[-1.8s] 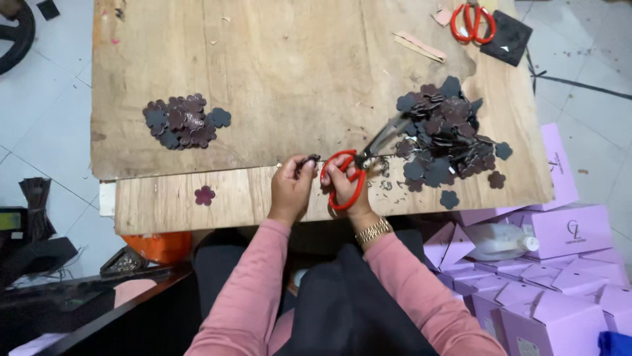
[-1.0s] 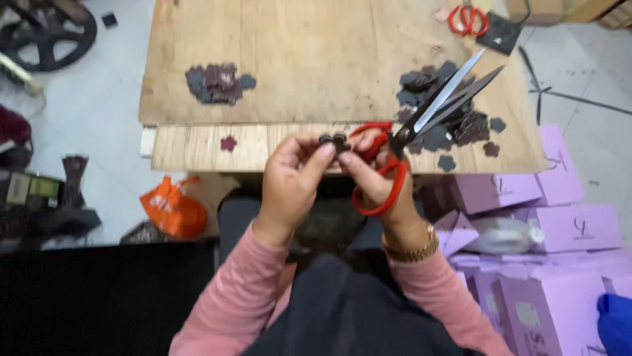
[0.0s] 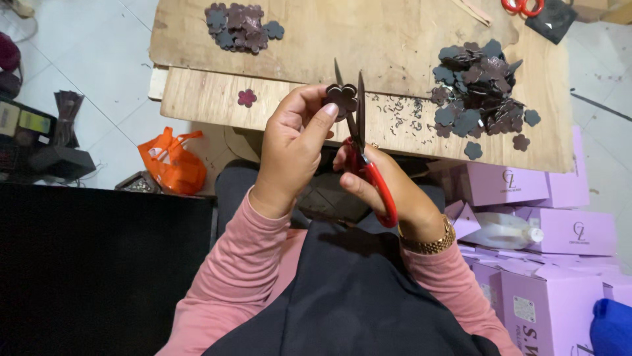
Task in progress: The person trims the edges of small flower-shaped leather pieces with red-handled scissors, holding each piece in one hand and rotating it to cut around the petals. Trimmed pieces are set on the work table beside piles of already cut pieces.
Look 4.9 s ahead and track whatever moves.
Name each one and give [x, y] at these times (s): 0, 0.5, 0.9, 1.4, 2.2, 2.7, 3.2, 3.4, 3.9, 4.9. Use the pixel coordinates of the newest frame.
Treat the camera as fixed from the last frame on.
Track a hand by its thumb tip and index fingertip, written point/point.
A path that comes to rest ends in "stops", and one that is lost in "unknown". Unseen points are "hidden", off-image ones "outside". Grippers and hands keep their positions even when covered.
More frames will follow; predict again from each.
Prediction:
red-handled scissors: [358, 150] [362, 162] [359, 163] [359, 171] [359, 172] [359, 168] [356, 163] [354, 164] [359, 166] [376, 150]
dark brown leather flower piece: [342, 99] [353, 118] [351, 124] [349, 128] [351, 131] [352, 130] [342, 116] [347, 120] [354, 128] [351, 123]
left hand: [332, 105]/[334, 89] [342, 129]/[322, 103] [343, 133]/[321, 112] [339, 136]/[321, 118] [342, 140]/[326, 119] [344, 139]/[327, 115] [333, 126]/[326, 118] [338, 129]/[330, 124] [344, 137]/[337, 131] [341, 135]/[332, 129]
right hand: [341, 181]/[338, 161] [353, 193]/[342, 180] [358, 195]/[337, 184] [357, 203]/[340, 191] [354, 205]/[338, 189] [357, 197]/[346, 185] [348, 198]/[336, 170] [340, 198]/[340, 172] [347, 195]/[341, 174] [356, 175]/[349, 163]

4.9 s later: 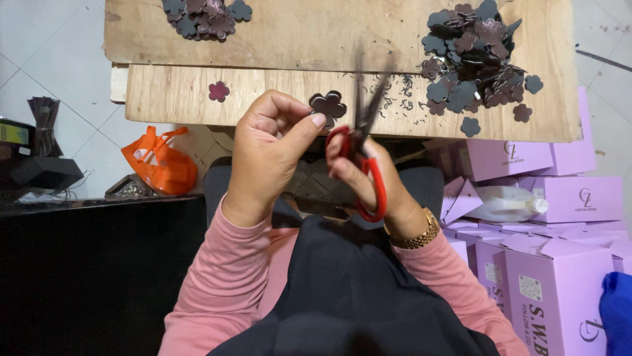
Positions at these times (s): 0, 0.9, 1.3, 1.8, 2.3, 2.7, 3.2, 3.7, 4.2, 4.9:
red-handled scissors: [359, 133] [427, 119] [416, 122] [360, 144] [340, 145] [344, 154] [352, 156] [342, 161] [342, 158] [342, 156]
dark brown leather flower piece: [328, 106] [344, 119] [334, 116] [317, 110] [308, 107] [323, 114] [335, 113] [326, 110] stops
left hand: [318, 120]/[308, 115] [337, 123]/[337, 125] [331, 121]/[332, 114] [314, 112]/[308, 105] [308, 106]/[312, 92] [321, 114]/[317, 103] [327, 122]/[312, 91] [319, 119]/[301, 86] [322, 123]/[304, 91] [323, 124]/[303, 92]
right hand: [339, 163]/[333, 150] [369, 133]/[386, 129] [368, 137]/[384, 130] [327, 165]/[340, 134] [320, 176]/[318, 149] [331, 182]/[322, 160] [337, 185]/[324, 169] [325, 190]/[321, 165] [333, 186]/[323, 170] [329, 178]/[327, 171]

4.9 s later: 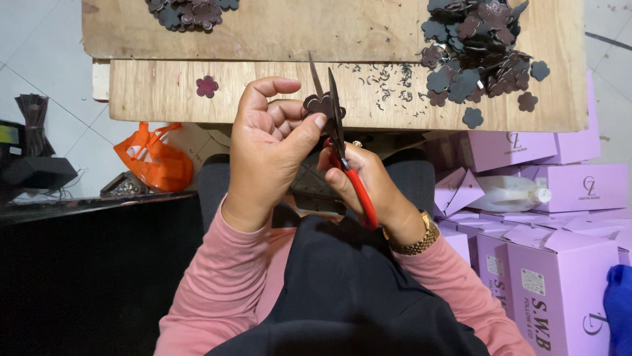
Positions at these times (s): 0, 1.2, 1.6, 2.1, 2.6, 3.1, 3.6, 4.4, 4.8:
red-handled scissors: [340, 152] [337, 161] [338, 163] [340, 161] [339, 163] [340, 161] [338, 161] [417, 114] [414, 121]
dark brown leather flower piece: [324, 109] [321, 114] [321, 113] [325, 113] [323, 117] [322, 115] [330, 118] [353, 113] [350, 120]
left hand: [318, 120]/[296, 86] [310, 126]/[308, 126] [311, 127]/[309, 129] [312, 127]/[314, 128] [310, 131]/[311, 131] [311, 129]/[310, 129] [318, 130]/[319, 132] [341, 127]/[339, 129] [340, 125]/[341, 120]
right hand: [326, 177]/[324, 168] [335, 192]/[324, 181] [333, 192]/[326, 182] [341, 192]/[330, 184] [338, 195]/[333, 186] [341, 193]/[331, 186] [339, 193]/[324, 174] [358, 130]/[362, 120] [355, 139]/[367, 123]

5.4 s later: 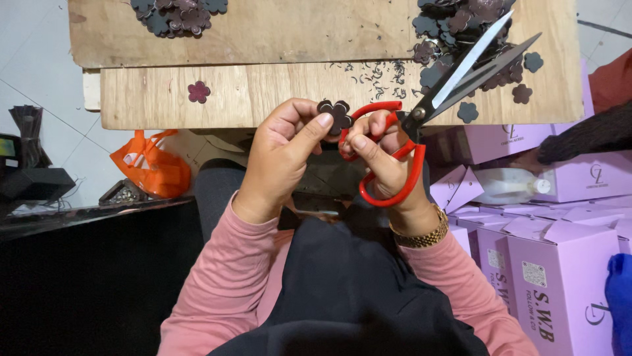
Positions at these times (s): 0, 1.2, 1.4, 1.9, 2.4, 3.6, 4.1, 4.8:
red-handled scissors: [416, 117] [388, 109] [383, 104] [368, 70] stops
dark brown leather flower piece: [335, 115] [280, 84] [279, 80] stops
left hand: [325, 118]/[329, 115] [285, 66]/[283, 67] [283, 65]/[280, 65] [280, 62]/[261, 55] [168, 94]/[129, 89] [119, 77]/[137, 62] [122, 68]/[136, 52] [124, 88]/[126, 71]
right hand: [358, 139]/[374, 132] [375, 110]/[392, 102] [369, 106]/[391, 93] [348, 79]/[371, 68] [457, 83]/[470, 89] [533, 76]/[510, 63] [541, 58]/[515, 45] [546, 58]/[516, 42]

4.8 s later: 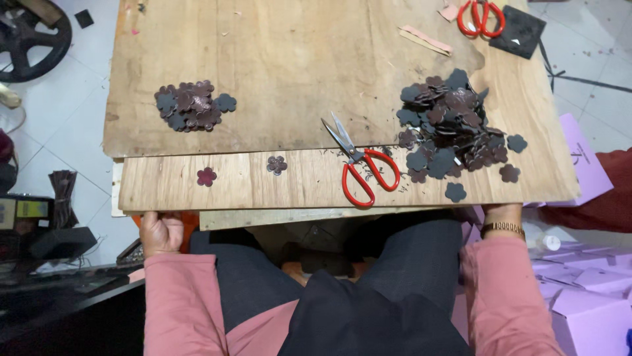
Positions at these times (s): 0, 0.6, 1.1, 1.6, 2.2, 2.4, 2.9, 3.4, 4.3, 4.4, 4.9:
left hand: [146, 177]/[149, 162] [130, 174]/[142, 163] [150, 165]/[157, 152] [154, 173]/[161, 161] [149, 176]/[131, 179] [148, 174]/[125, 179] [152, 176]/[131, 182] [151, 177]/[125, 185] [149, 196]/[90, 211] [201, 179]/[169, 171] [288, 170]/[274, 158]
right hand: [527, 139]/[498, 122] [558, 183]/[531, 147] [511, 153]/[495, 142] [511, 149]/[497, 138] [536, 157]/[521, 164] [534, 157]/[519, 165] [536, 158]/[534, 172] [538, 155]/[537, 166] [532, 168]/[581, 181] [485, 153]/[502, 143] [355, 177]/[371, 155]

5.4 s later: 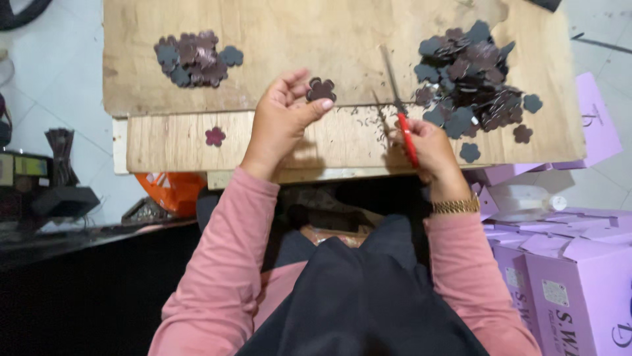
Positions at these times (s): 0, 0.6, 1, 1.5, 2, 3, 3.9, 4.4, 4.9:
red-handled scissors: [402, 114] [474, 60] [463, 108] [449, 105] [459, 117] [364, 166] [365, 171] [357, 175] [359, 173]
dark brown leather flower piece: [321, 91] [397, 101] [368, 132] [367, 138] [378, 136] [336, 135] [355, 148] stops
left hand: [327, 101]/[313, 76] [383, 100]/[382, 84] [351, 151]/[350, 121] [353, 148]/[350, 141] [347, 156]/[351, 116] [331, 138]/[320, 131] [350, 148]/[335, 147] [342, 148]/[335, 144] [344, 149]/[337, 146]
right hand: [387, 127]/[388, 122] [407, 98]/[439, 80] [391, 134]/[419, 123] [392, 131]/[415, 123] [397, 135]/[423, 127] [357, 200]/[340, 156] [358, 195]/[339, 163] [353, 202]/[333, 165] [358, 196]/[334, 169]

